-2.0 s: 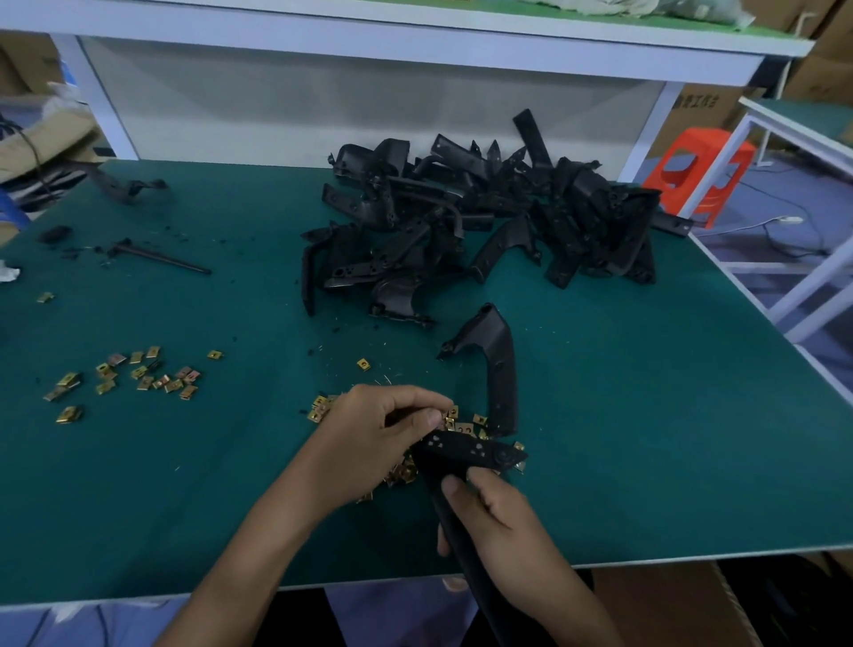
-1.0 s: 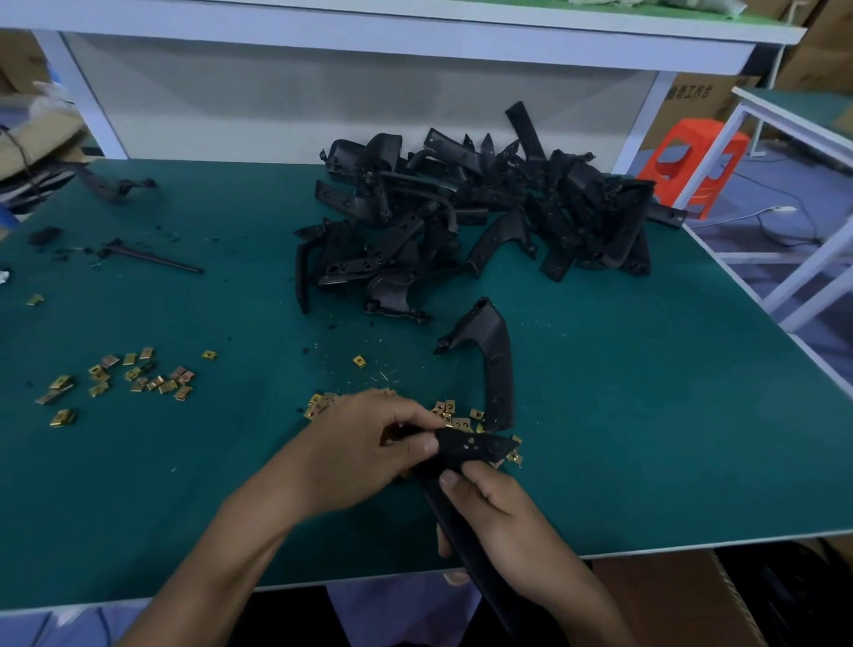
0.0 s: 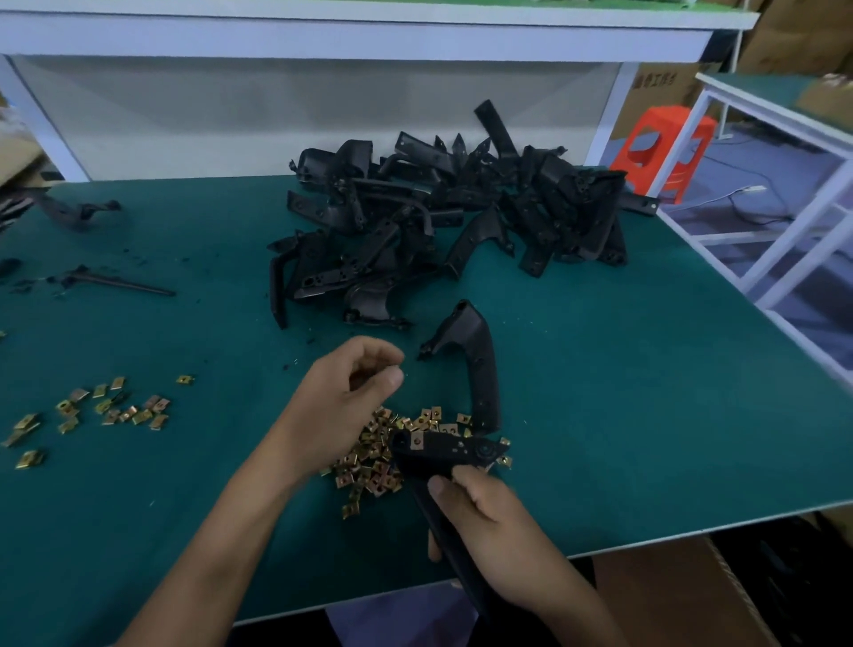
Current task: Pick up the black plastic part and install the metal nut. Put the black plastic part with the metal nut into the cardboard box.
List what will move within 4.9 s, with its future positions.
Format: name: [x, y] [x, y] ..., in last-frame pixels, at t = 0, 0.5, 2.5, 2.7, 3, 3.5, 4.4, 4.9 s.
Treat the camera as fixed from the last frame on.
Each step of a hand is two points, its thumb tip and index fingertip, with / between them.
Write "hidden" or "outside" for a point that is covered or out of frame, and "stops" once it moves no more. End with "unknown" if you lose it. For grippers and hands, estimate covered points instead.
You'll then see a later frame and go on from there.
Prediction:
black plastic part: [432, 496] [438, 505] [447, 505] hidden hidden hidden hidden hidden
black plastic part: [477, 351] [477, 351] [477, 351] [477, 351] [477, 351] [477, 351] [548, 428] [484, 466]
brass clip nut: [420, 409] [468, 428] [478, 450] hidden hidden hidden hidden hidden
left hand: [396, 369]/[403, 361] [457, 426]/[469, 420] [432, 440]/[450, 416] unknown
right hand: [432, 471]/[432, 512] [432, 477]/[430, 515] [438, 489]/[433, 511] unknown

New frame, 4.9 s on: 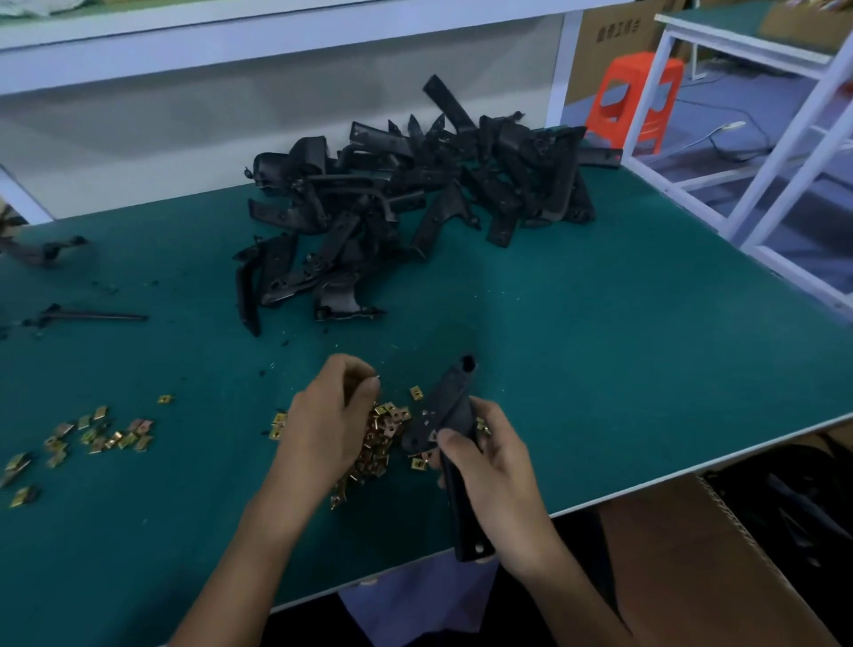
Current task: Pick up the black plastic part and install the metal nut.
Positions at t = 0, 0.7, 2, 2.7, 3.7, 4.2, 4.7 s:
black plastic part: [457, 438] [453, 443] [440, 450] [473, 450] [465, 452] [462, 452] [447, 452]
brass clip nut: [377, 378] [369, 400] [383, 445] [413, 424] [402, 432] [398, 433] [386, 448]
brass clip nut: hidden hidden hidden hidden [362, 390] [386, 391] [409, 397]
left hand: [372, 378]/[373, 380] [359, 400]/[371, 387] [385, 423]/[378, 455] [390, 400]/[394, 431] [360, 396]/[357, 391] [379, 379]/[389, 387] [404, 389]/[404, 408]
right hand: [438, 428]/[440, 412] [431, 437]/[442, 422] [418, 446]/[420, 420] [451, 447]/[468, 416] [441, 447]/[459, 418] [441, 450]/[456, 420] [429, 453]/[431, 409]

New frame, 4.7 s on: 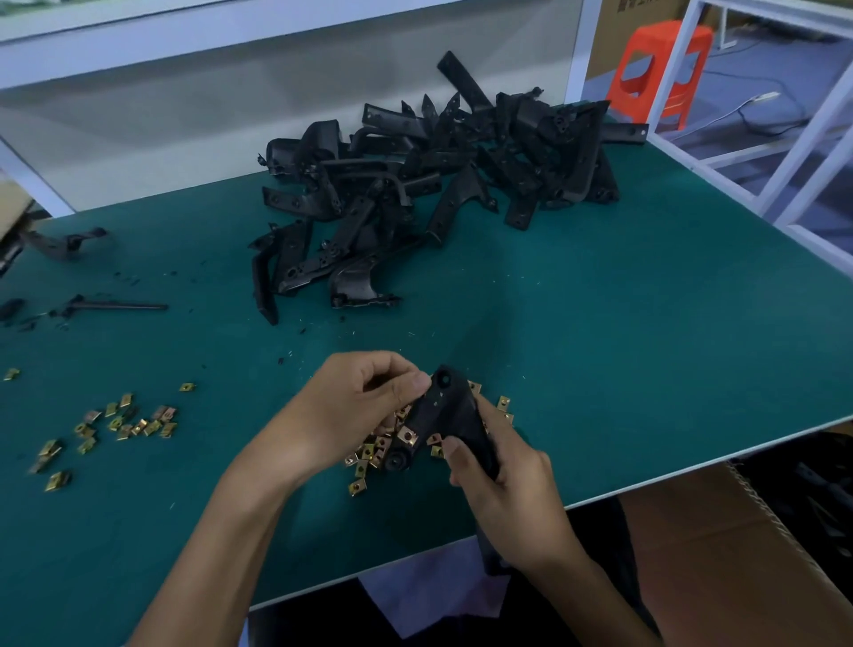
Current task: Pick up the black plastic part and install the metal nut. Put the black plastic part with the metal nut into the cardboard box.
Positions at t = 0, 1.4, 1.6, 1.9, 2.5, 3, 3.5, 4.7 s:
black plastic part: [468, 440] outside outside hidden hidden hidden hidden hidden
black plastic part: [356, 280] [356, 280] [356, 280] [356, 280] [360, 274] [556, 486] [536, 438] [470, 452]
brass clip nut: [407, 436] outside hidden hidden hidden hidden hidden hidden
brass clip nut: [429, 384] outside hidden hidden hidden hidden hidden hidden
right hand: [450, 441]/[452, 396] outside outside [728, 392]/[733, 363] [374, 288]/[380, 288] [514, 473]/[520, 396] [509, 419]/[503, 456] [444, 434]/[460, 469]

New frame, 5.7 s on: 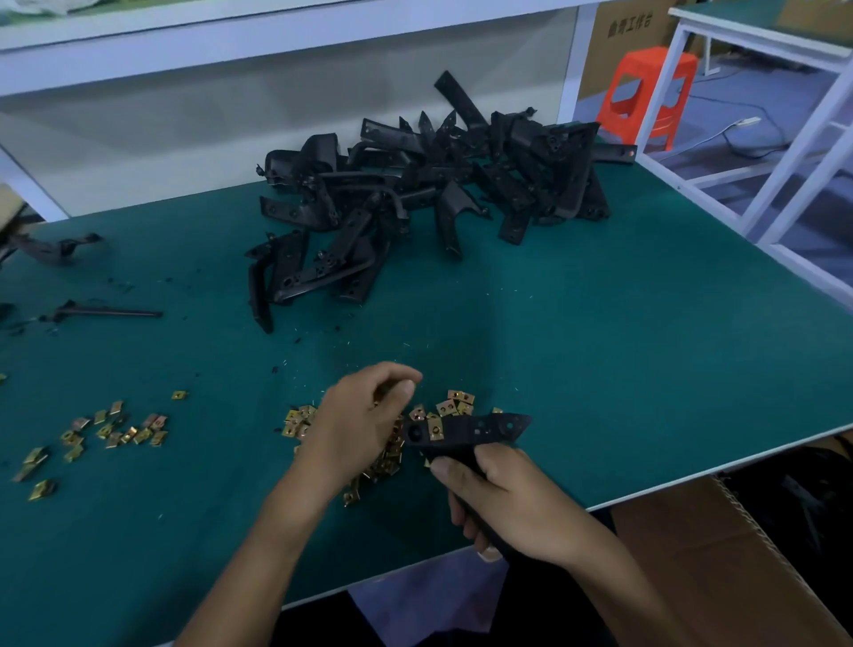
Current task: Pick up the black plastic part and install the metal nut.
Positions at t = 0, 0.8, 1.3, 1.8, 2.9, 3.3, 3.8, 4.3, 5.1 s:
black plastic part: [458, 472] [467, 466] [466, 465] [468, 456] [467, 465] [470, 468] [477, 458] [473, 464] [470, 465]
brass clip nut: [435, 427] [442, 420] [433, 423] hidden [432, 407] [432, 410] [438, 411] [437, 413] hidden
brass clip nut: hidden [400, 382] hidden hidden hidden hidden hidden [415, 361] [479, 401]
left hand: [409, 380]/[425, 378] [392, 381]/[398, 376] [451, 373]/[460, 372] [440, 379]/[456, 374] [471, 462]/[462, 459] [473, 465]/[471, 468] [476, 458]/[484, 448] [398, 359]/[418, 355] [472, 395]/[495, 380]
right hand: [435, 456]/[459, 504] [441, 447]/[458, 495] [435, 452]/[456, 492] [441, 436]/[450, 469] [461, 457]/[447, 478] [456, 458]/[448, 479] [458, 465]/[437, 480] [420, 466]/[439, 469] [440, 441]/[448, 477]

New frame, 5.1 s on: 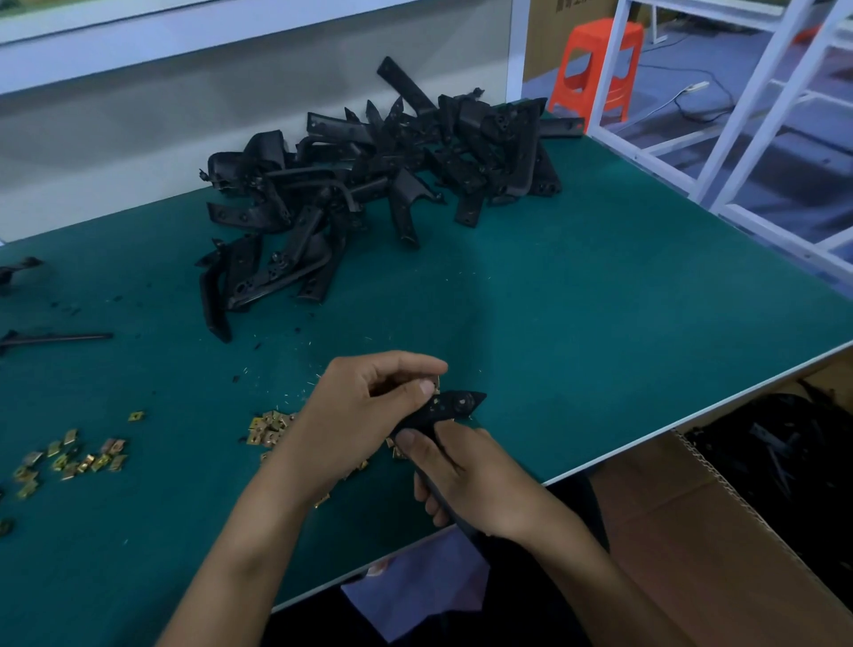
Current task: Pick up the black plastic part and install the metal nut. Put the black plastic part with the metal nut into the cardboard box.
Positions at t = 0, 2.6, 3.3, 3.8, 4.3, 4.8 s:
black plastic part: [403, 196] [403, 196] [396, 186] [444, 281] [543, 479] [519, 462]
left hand: [428, 381]/[448, 364] [383, 475]/[376, 463] [243, 509]/[212, 518] unknown
right hand: [400, 430]/[415, 466] [797, 382]/[820, 362] [425, 214]/[429, 214] unknown

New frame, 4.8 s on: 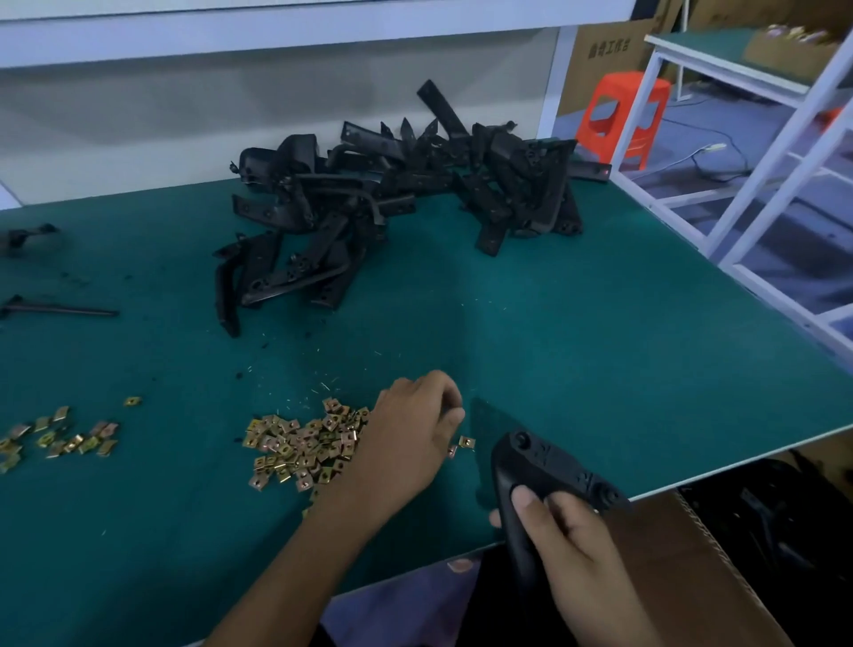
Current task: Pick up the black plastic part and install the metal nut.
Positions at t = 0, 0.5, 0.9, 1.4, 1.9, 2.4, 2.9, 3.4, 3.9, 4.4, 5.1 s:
black plastic part: [522, 504] [398, 486] [395, 493] [392, 494] [393, 492] [396, 495] [406, 528] [423, 515] [413, 515] [410, 503] [407, 506]
brass clip nut: hidden [315, 394] [335, 390] [359, 406] [384, 426] [378, 456] [372, 489] [387, 473] [379, 474] [378, 461] [375, 461]
brass clip nut: hidden hidden hidden hidden hidden hidden hidden hidden hidden [415, 369] [431, 428]
left hand: [460, 404]/[456, 404] [299, 392]/[320, 384] [329, 399]/[346, 377] [350, 402]/[378, 395] [374, 419]/[389, 416] [376, 439]/[391, 437] [465, 429]/[462, 423] [475, 435]/[466, 434] [471, 436]/[465, 424] [416, 375]/[425, 365] [422, 424]/[432, 427]
right hand: [512, 491]/[501, 525] [389, 463]/[381, 491] [389, 470]/[392, 514] [389, 470]/[392, 514] [386, 470]/[394, 515] [389, 467]/[390, 508] [374, 499]/[372, 517] [386, 486]/[397, 519] [380, 488]/[382, 516] [379, 482]/[380, 492] [374, 479]/[384, 511]

